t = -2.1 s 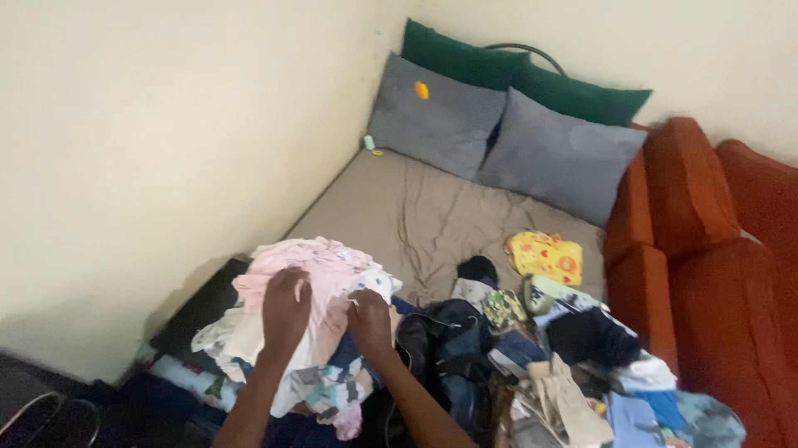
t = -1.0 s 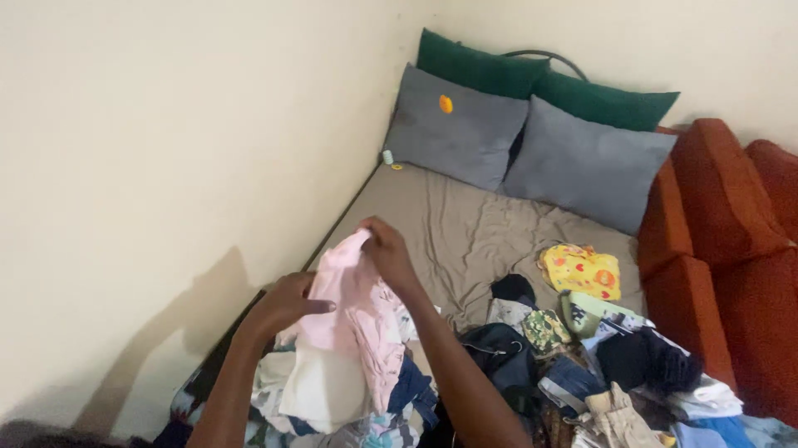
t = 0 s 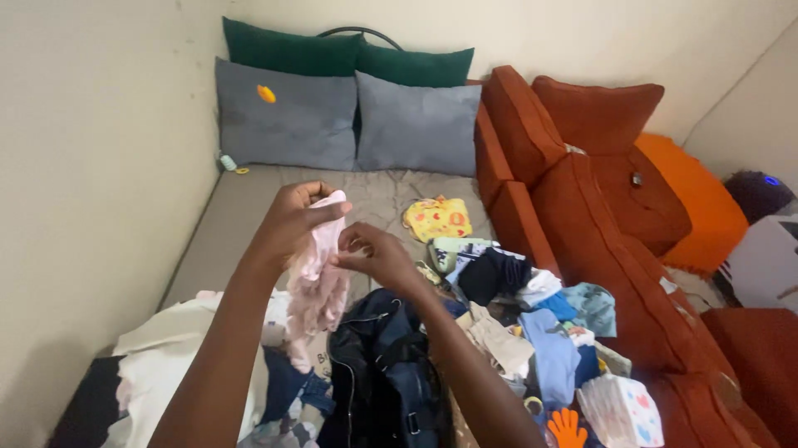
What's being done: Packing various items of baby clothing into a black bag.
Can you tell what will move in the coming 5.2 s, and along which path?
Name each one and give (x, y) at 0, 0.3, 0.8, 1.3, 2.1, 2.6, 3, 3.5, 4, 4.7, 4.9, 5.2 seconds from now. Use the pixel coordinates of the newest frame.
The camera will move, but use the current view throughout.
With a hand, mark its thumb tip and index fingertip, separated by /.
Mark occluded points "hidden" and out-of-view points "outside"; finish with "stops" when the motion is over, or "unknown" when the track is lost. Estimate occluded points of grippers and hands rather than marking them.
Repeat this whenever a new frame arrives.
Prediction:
pink baby garment: (319, 274) (327, 283) (376, 290) (387, 256) (390, 293) (377, 349) (379, 398) (390, 405) (369, 382) hidden hidden hidden
black zippered bag: (384, 371) (384, 371) (384, 371) (384, 371) (384, 371) (384, 371) (381, 363) (377, 348) (385, 319) (386, 347) (390, 351) (383, 353)
left hand: (346, 207)/(342, 205) (328, 230)/(326, 228) (363, 246)/(359, 250) (411, 283)/(379, 237) (379, 299)/(385, 277) (381, 307)/(385, 290) (353, 365)/(344, 344) (334, 374)/(342, 335) (342, 370)/(351, 312) (339, 388)/(330, 336) (333, 389)/(324, 340) (335, 382)/(326, 352)
right hand: (336, 261)/(344, 247) (365, 264)/(367, 269) (390, 240)/(384, 238) (395, 235)/(405, 200) (422, 312)/(434, 264) (366, 339)/(372, 298) (371, 381)/(370, 381) (397, 367)/(392, 360) (361, 367)/(379, 373) (429, 332)/(420, 324) (459, 314)/(449, 307) (435, 315)/(424, 316)

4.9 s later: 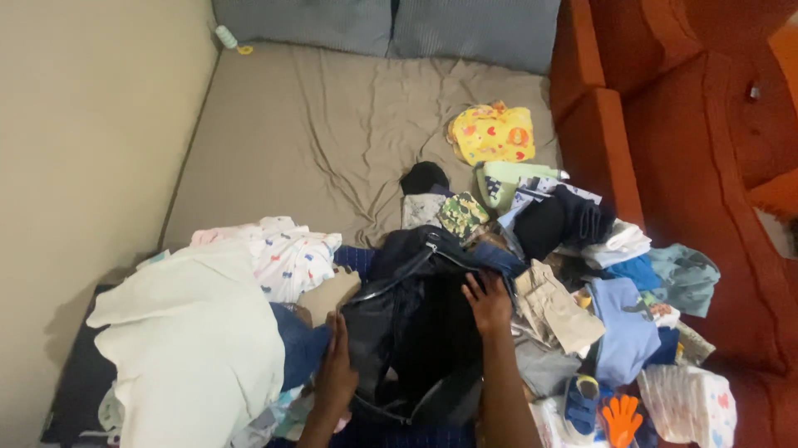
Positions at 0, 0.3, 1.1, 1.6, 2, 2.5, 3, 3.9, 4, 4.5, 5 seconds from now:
white ribbed baby garment: (190, 346) (190, 346) (195, 363) (161, 392) (140, 379) (201, 350) (296, 301) (286, 405) (297, 408) outside outside
black zippered bag: (418, 330) (410, 334) outside stops
left hand: (347, 364)/(337, 307) (350, 362)/(339, 323) (161, 373)/(131, 379) (59, 426)/(67, 397) (15, 424)/(41, 356) (139, 359)/(122, 328) (293, 346)/(276, 310) (254, 330)/(254, 313) (274, 341)/(274, 324) (305, 376)/(274, 343) (462, 381)/(421, 315)
right hand: (503, 277)/(489, 265) (472, 274)/(458, 272) (219, 355)/(217, 345) (183, 391)/(171, 351) (159, 354)/(143, 318) (225, 362)/(255, 203) (284, 286)/(311, 207) (309, 436)/(306, 335) (328, 401)/(322, 323) (456, 276)/(448, 237) (399, 347)/(409, 248)

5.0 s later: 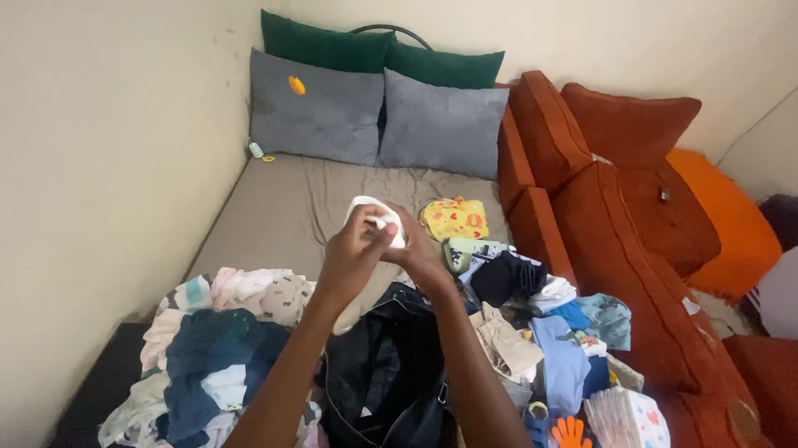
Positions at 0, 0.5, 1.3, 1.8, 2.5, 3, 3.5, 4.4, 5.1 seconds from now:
white ribbed baby garment: (372, 255) (391, 285) (396, 339) (387, 333) (383, 354) (383, 350) (382, 359) stops
teal-blue baby garment with green print: (206, 352) (206, 352) (206, 352) (206, 352) (206, 352) (206, 352) (206, 352) (246, 321) (295, 260)
black zippered bag: (389, 367) (389, 367) (400, 312) (399, 287) (404, 270) (404, 283) (398, 335) (388, 361) (388, 361)
left hand: (395, 229)/(382, 219) (392, 328)/(384, 294) (368, 325)/(361, 313) (351, 294)/(365, 270) (381, 293)/(389, 261) (377, 299)/(385, 268) (351, 329)/(353, 297) (235, 317)/(221, 300) (253, 263)/(233, 205)
right hand: (373, 249)/(379, 205) (399, 236)/(402, 220) (403, 334)/(388, 337) (389, 341)/(389, 333) (384, 317)/(389, 316) (385, 333)/(376, 331) (406, 336)/(414, 332) (271, 309)/(274, 294) (308, 230)/(299, 225)

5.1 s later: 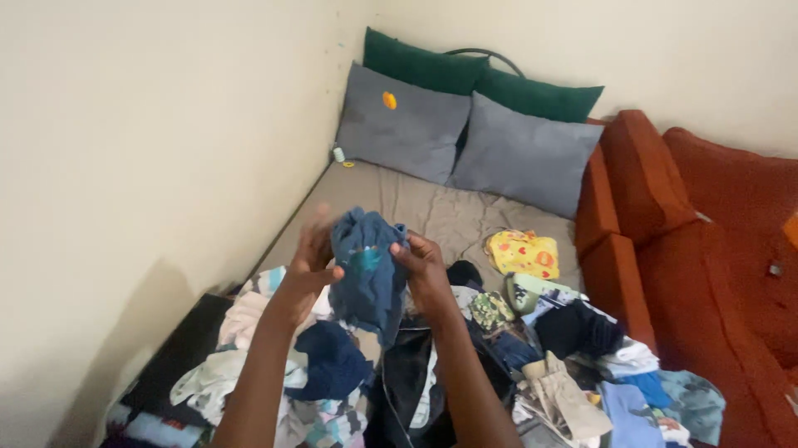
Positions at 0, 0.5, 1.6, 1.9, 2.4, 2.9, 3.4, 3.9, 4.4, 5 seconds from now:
teal-blue baby garment with green print: (368, 271) (427, 283) (456, 333) (458, 330) (459, 330) (440, 353) (430, 383) (435, 397) hidden hidden
black zippered bag: (439, 386) (439, 386) (439, 386) (439, 386) (439, 386) (439, 386) (448, 355) (451, 345) (458, 326) (441, 346)
left hand: (345, 273)/(331, 215) (368, 276)/(361, 271) (445, 277)/(448, 271) (455, 272)/(470, 266) (473, 299)/(476, 280) (453, 308)/(454, 299) (432, 372)/(428, 355) (446, 372)/(429, 359) (442, 350)/(441, 346) (437, 394)/(437, 378)
right hand: (392, 248)/(384, 241) (475, 258)/(481, 264) (481, 321)/(476, 316) (485, 288)/(486, 278) (463, 339)/(472, 299) (441, 393)/(435, 359) (479, 352)/(480, 350) (479, 332)/(484, 333) (484, 320)/(488, 320) (478, 324)/(484, 322)

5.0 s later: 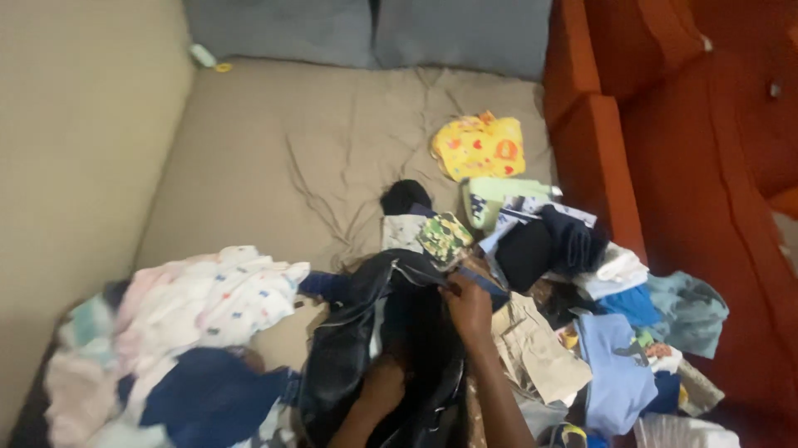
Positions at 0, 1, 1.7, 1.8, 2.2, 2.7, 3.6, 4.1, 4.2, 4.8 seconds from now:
pale blue-white baby bodysuit: hidden outside outside outside outside (299, 309) (320, 402) (336, 411) (323, 433) (371, 399)
black zippered bag: (387, 351) outside stops
left hand: (402, 372)/(400, 351) outside outside outside unknown
right hand: (440, 288)/(448, 282) outside outside outside (307, 371)/(260, 338) (394, 216)/(390, 224) (324, 341)/(305, 306) (369, 372)/(356, 349) outside (373, 412)/(395, 344)

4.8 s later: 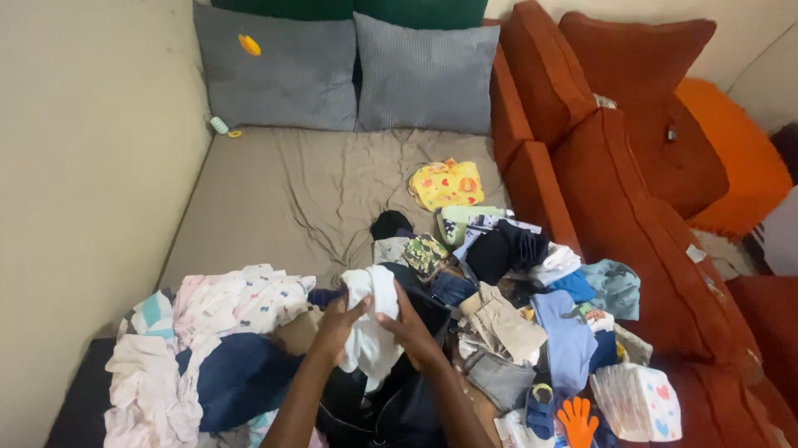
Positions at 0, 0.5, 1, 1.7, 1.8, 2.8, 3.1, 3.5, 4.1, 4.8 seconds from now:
pale blue-white baby bodysuit: (370, 324) (382, 351) (380, 309) (376, 317) (377, 314) (389, 335) stops
pale pink baby bodysuit: (147, 392) (147, 392) (147, 392) (147, 392) (147, 392) (147, 392) (147, 392) (197, 408) (232, 308) (344, 298)
black zippered bag: (384, 371) (384, 371) (386, 313) (397, 312) (396, 313) (405, 321) stops
left hand: (367, 298)/(371, 291) (366, 343)/(366, 349) (367, 297)/(367, 290) (368, 266)/(385, 249) (370, 265)/(387, 244) (339, 291)/(338, 262) (212, 333)/(205, 309) (136, 403)/(147, 363) (173, 308)/(172, 288) (282, 272)/(286, 271)
right hand: (374, 313)/(384, 278) (385, 329)/(379, 324) (381, 291)/(375, 288) (383, 292)/(376, 296) (380, 294)/(380, 297) (353, 293)/(354, 289) (241, 343)/(236, 341) (166, 400)/(182, 384) (227, 318)/(215, 291) (370, 307)/(369, 304)

